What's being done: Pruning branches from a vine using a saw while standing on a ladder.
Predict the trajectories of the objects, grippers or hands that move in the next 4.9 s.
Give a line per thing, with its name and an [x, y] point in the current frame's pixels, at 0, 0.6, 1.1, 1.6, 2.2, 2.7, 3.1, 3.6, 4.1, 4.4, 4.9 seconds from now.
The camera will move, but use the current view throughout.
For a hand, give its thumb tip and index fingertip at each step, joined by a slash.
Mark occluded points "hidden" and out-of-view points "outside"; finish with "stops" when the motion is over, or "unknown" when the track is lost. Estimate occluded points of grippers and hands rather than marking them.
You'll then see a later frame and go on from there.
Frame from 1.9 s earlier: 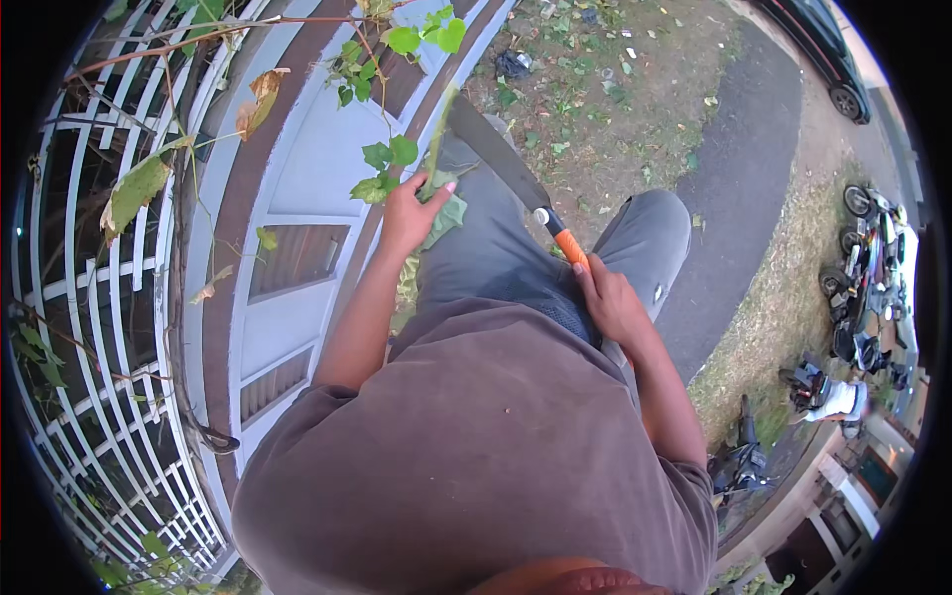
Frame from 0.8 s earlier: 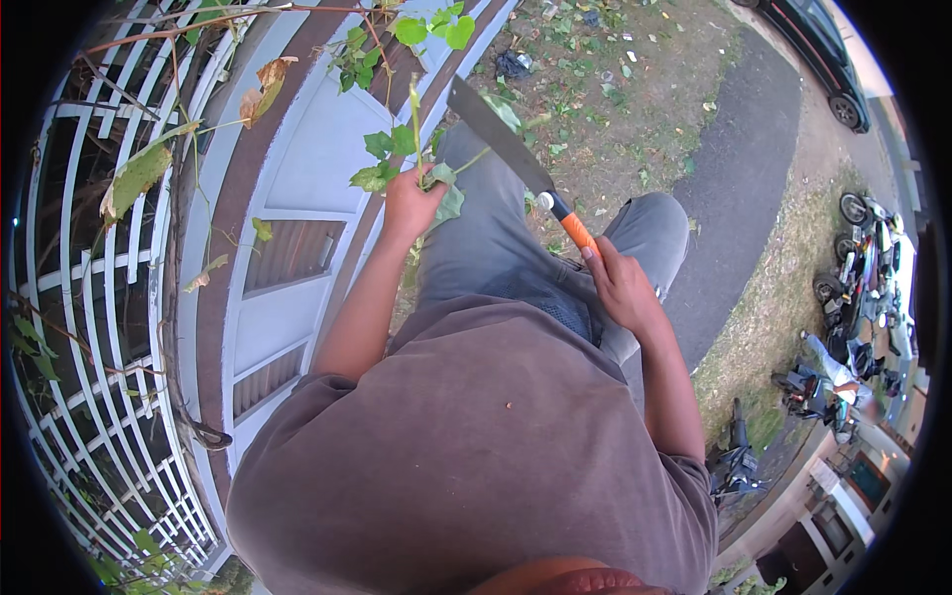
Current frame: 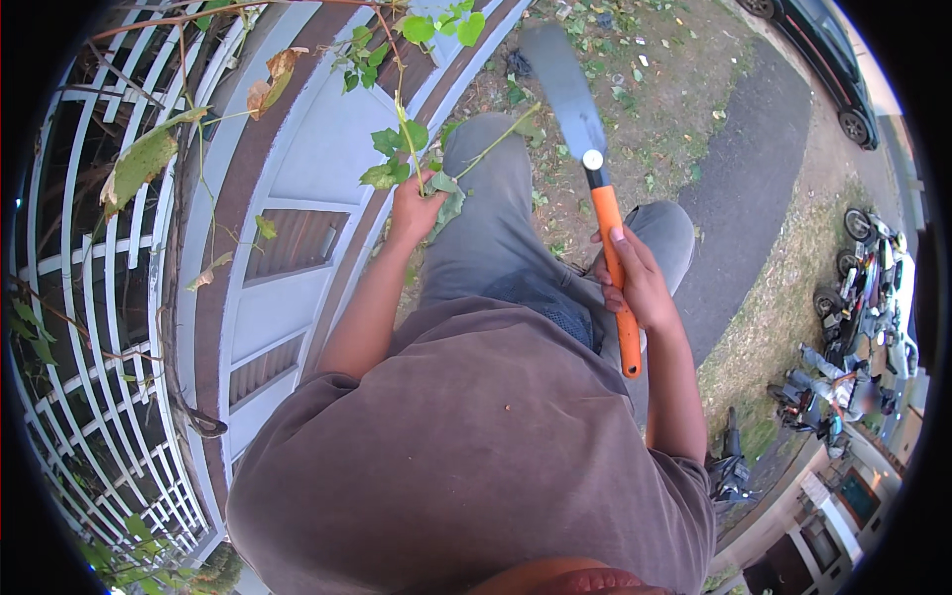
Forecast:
pruning saw with orange handle: [593, 167] [563, 213] [555, 223] [611, 178] [590, 213] [583, 237] [598, 203] [605, 217] [660, 245] [577, 217] [563, 155]
leafy green vine branch: [425, 178] [425, 175] [430, 175] [428, 177] [428, 176] [438, 175] [347, 239] [396, 194] [373, 184] [374, 205] [463, 231]
left hand: [449, 189]/[442, 181] [439, 186]/[433, 171] [453, 187]/[442, 170] [452, 186]/[438, 171] [454, 182]/[442, 171] [453, 181]/[443, 163] [341, 244]/[326, 244] [424, 188]/[394, 181] [379, 167]/[366, 187] [407, 186]/[376, 202] [506, 231]/[487, 208]
right hand: [618, 227]/[598, 245] [598, 262]/[581, 283] [588, 273]/[598, 280] [624, 248]/[614, 262] [614, 272]/[603, 286] [613, 287]/[600, 302] [628, 258]/[613, 272] [633, 274]/[617, 280] [663, 303]/[645, 300] [606, 282]/[594, 277] [581, 194]/[572, 184]

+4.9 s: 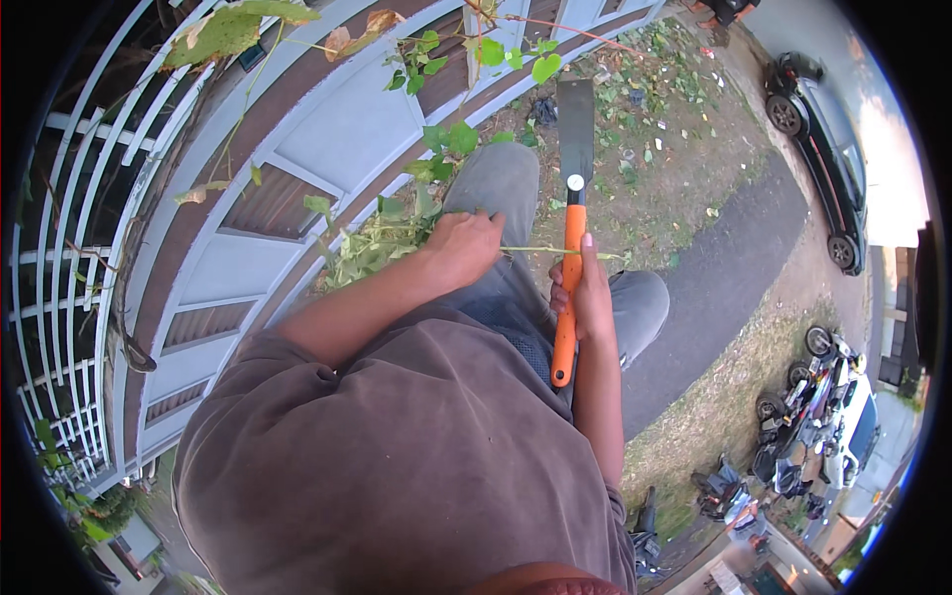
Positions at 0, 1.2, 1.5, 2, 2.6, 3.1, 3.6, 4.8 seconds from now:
pruning saw with orange handle: [576, 201] [581, 156] [629, 227] [640, 254] [566, 260] [607, 243] [623, 239] [589, 233]
leafy green vine branch: [461, 241] [442, 198] [396, 188] [411, 189] [483, 186] [503, 190] [510, 190] [522, 188]
left hand: [500, 254]/[490, 227] [426, 199]/[427, 190] [386, 174]/[383, 165] [417, 169]/[421, 160] [475, 189]/[484, 180] [506, 190]/[511, 182] [517, 193]/[522, 180] [519, 198]/[532, 188]
right hand: [582, 239]/[573, 230] [604, 219]/[574, 187] [636, 234]/[621, 222] [642, 294]/[624, 274] [571, 338]/[592, 298] [608, 317]/[630, 282] [619, 313]/[642, 279] [587, 314]/[609, 276]

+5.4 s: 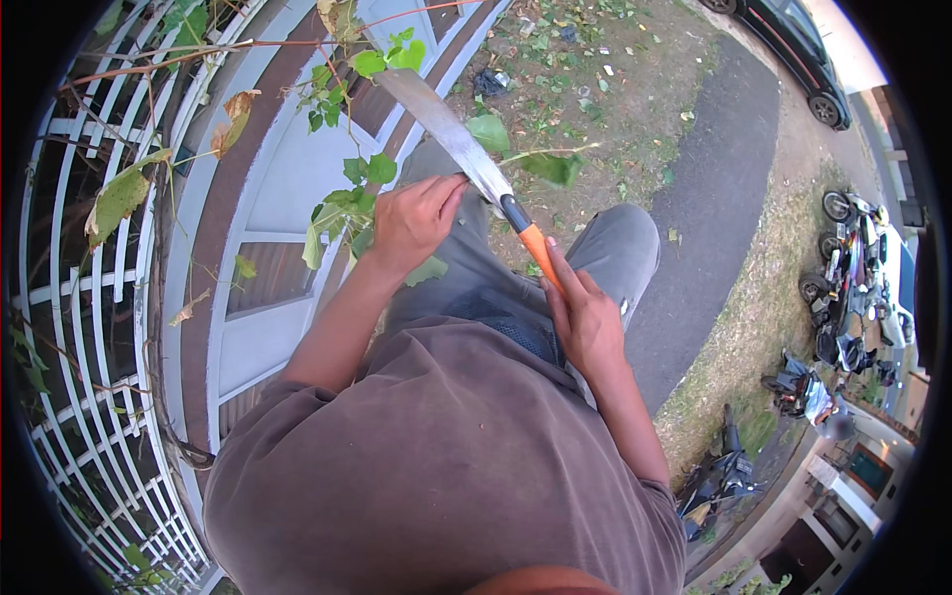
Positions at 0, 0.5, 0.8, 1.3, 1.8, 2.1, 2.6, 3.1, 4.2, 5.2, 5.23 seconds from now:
pruning saw with orange handle: [509, 205] [537, 215] [522, 212] [519, 210] [490, 203] [474, 200] [526, 190] [545, 185] [607, 208] [588, 208] [575, 203]
leafy green vine branch: [454, 186] [448, 188] [447, 192] [445, 201] [446, 203] [436, 200] [428, 185] [434, 192] [407, 154] [424, 150] [426, 150]
left hand: [462, 190]/[465, 179] [456, 191]/[457, 183] [454, 198]/[453, 191] [450, 204]/[451, 194] [459, 205]/[458, 194] [448, 195]/[443, 188] [431, 192]/[424, 184] [437, 191]/[438, 183] [395, 166]/[408, 148] [386, 164]/[436, 144] [388, 164]/[438, 143]
right hand: [552, 288]/[555, 240] [573, 283]/[579, 240] [566, 285]/[568, 240] [560, 286]/[562, 239] [546, 285]/[548, 236] [540, 277]/[540, 228] [563, 266]/[568, 222] [577, 265]/[586, 220] [627, 266]/[633, 233] [623, 295]/[629, 251] [618, 295]/[624, 249]

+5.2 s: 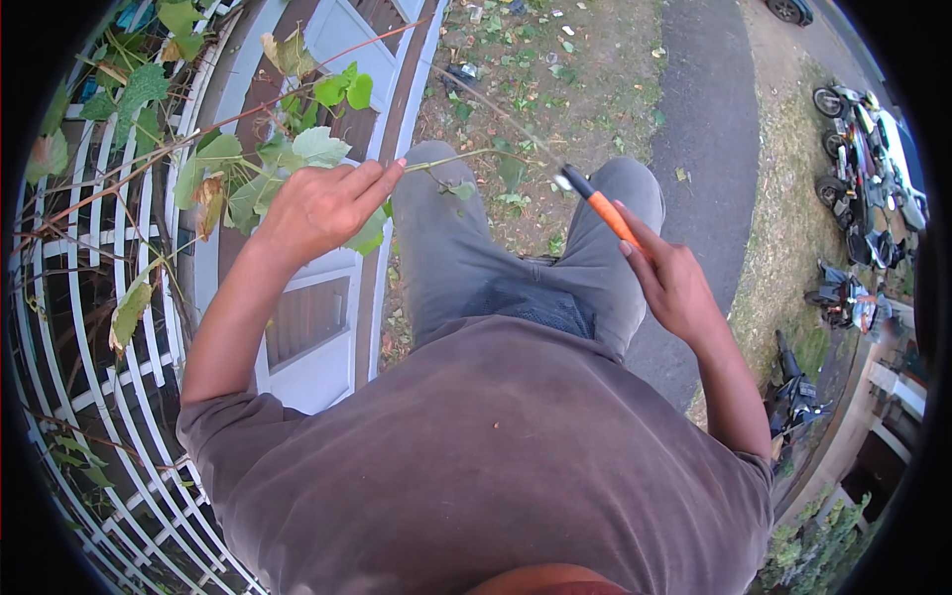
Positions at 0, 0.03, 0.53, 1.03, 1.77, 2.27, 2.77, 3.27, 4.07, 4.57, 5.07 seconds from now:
pruning saw with orange handle: [570, 176] [555, 175] [573, 162] [473, 175] [525, 149] [659, 110] [643, 119] [640, 148] [671, 134] [662, 148] [456, 217]
leafy green vine branch: [390, 171] [391, 170] [374, 178] [388, 198] [415, 201] [371, 212] [363, 201] [379, 221] [361, 224] [333, 225] [380, 222]
left hand: [359, 195]/[398, 162] [361, 194]/[399, 161] [361, 180]/[369, 177] [376, 199]/[389, 199] [410, 205]/[426, 205] [355, 224]/[356, 215] [346, 225]/[346, 210] [355, 237]/[356, 224] [341, 249]/[340, 230] [305, 260]/[303, 242] [364, 238]/[364, 223]
right hand: [629, 254]/[624, 207] [623, 255]/[617, 207] [608, 242]/[616, 200] [551, 228]/[538, 183] [584, 215]/[574, 172] [675, 187]/[685, 152] [656, 194]/[665, 158] [657, 217]/[668, 184] [676, 226]/[689, 191] [668, 219]/[680, 187] [541, 271]/[527, 224]

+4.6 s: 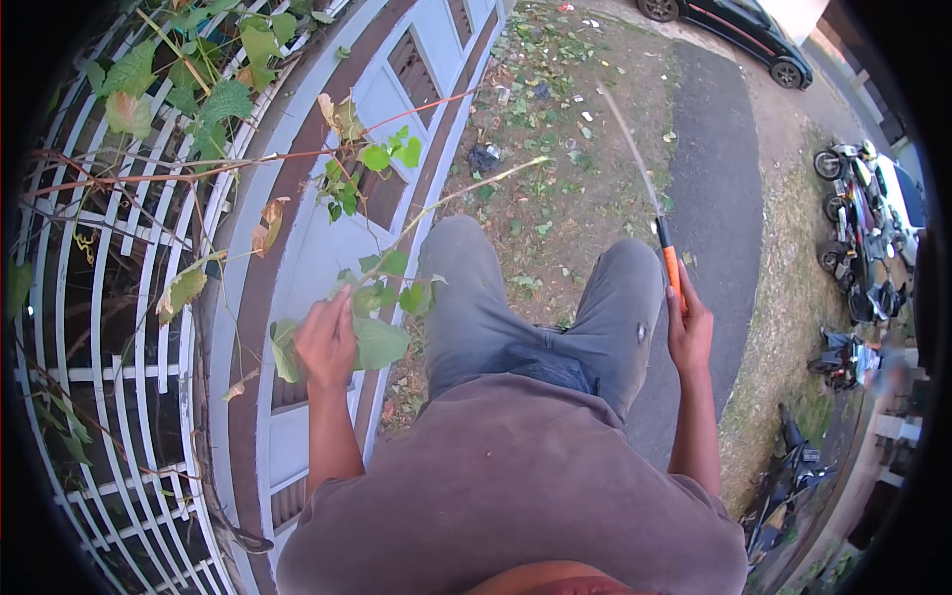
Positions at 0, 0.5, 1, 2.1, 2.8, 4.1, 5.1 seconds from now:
pruning saw with orange handle: [660, 225] [482, 281] [508, 271] [623, 233] [490, 282] [509, 270] [528, 261]
leafy green vine branch: [372, 274] [414, 278] [422, 272] [372, 260] [420, 286] [431, 275] [444, 269]
left hand: [342, 301]/[344, 284] [398, 291]/[400, 277] [410, 282]/[409, 271] [358, 274]/[356, 260] [427, 262]/[419, 279] [435, 251]/[429, 268] [451, 250]/[444, 269]
right hand: [666, 288]/[677, 258] [552, 333]/[543, 290] [570, 330]/[567, 287] [647, 311]/[654, 275] [565, 328]/[551, 290] [570, 321]/[559, 282] [590, 314]/[578, 276]

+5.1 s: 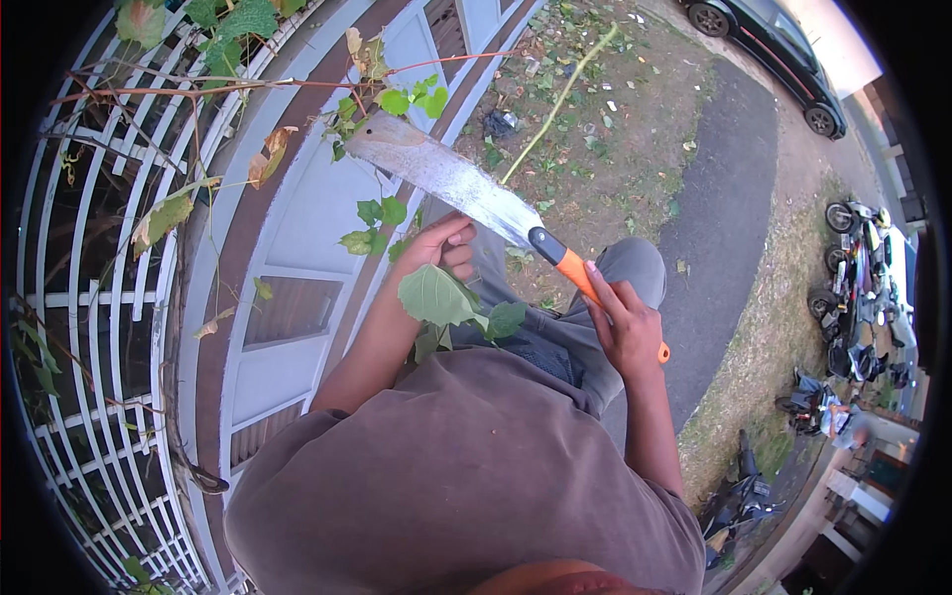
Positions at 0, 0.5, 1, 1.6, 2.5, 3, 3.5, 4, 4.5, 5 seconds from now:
pruning saw with orange handle: [537, 238] [698, 218] [560, 244] [704, 209] [643, 219] [661, 175] [611, 183] [608, 186] [606, 192] [578, 160]
leafy green vine branch: [449, 231] [417, 249] [427, 234] [411, 232] [437, 238] [499, 282] [490, 263] [479, 286] [460, 231] [419, 188]
left hand: [459, 212]/[449, 230] [415, 242]/[432, 241] [423, 228]/[435, 227] [404, 232]/[419, 232] [469, 216]/[477, 215] [552, 249]/[553, 243] [513, 257]/[522, 241] [453, 289]/[456, 268] [420, 252]/[426, 226] [417, 199]/[428, 182]
right hand: [589, 305]/[586, 264] [705, 291]/[716, 264] [613, 304]/[614, 269] [691, 276]/[712, 253] [652, 278]/[659, 257] [634, 222]/[612, 222] [568, 225]/[566, 218] [557, 224]/[561, 221] [563, 221]/[561, 220] [579, 235]/[556, 231]

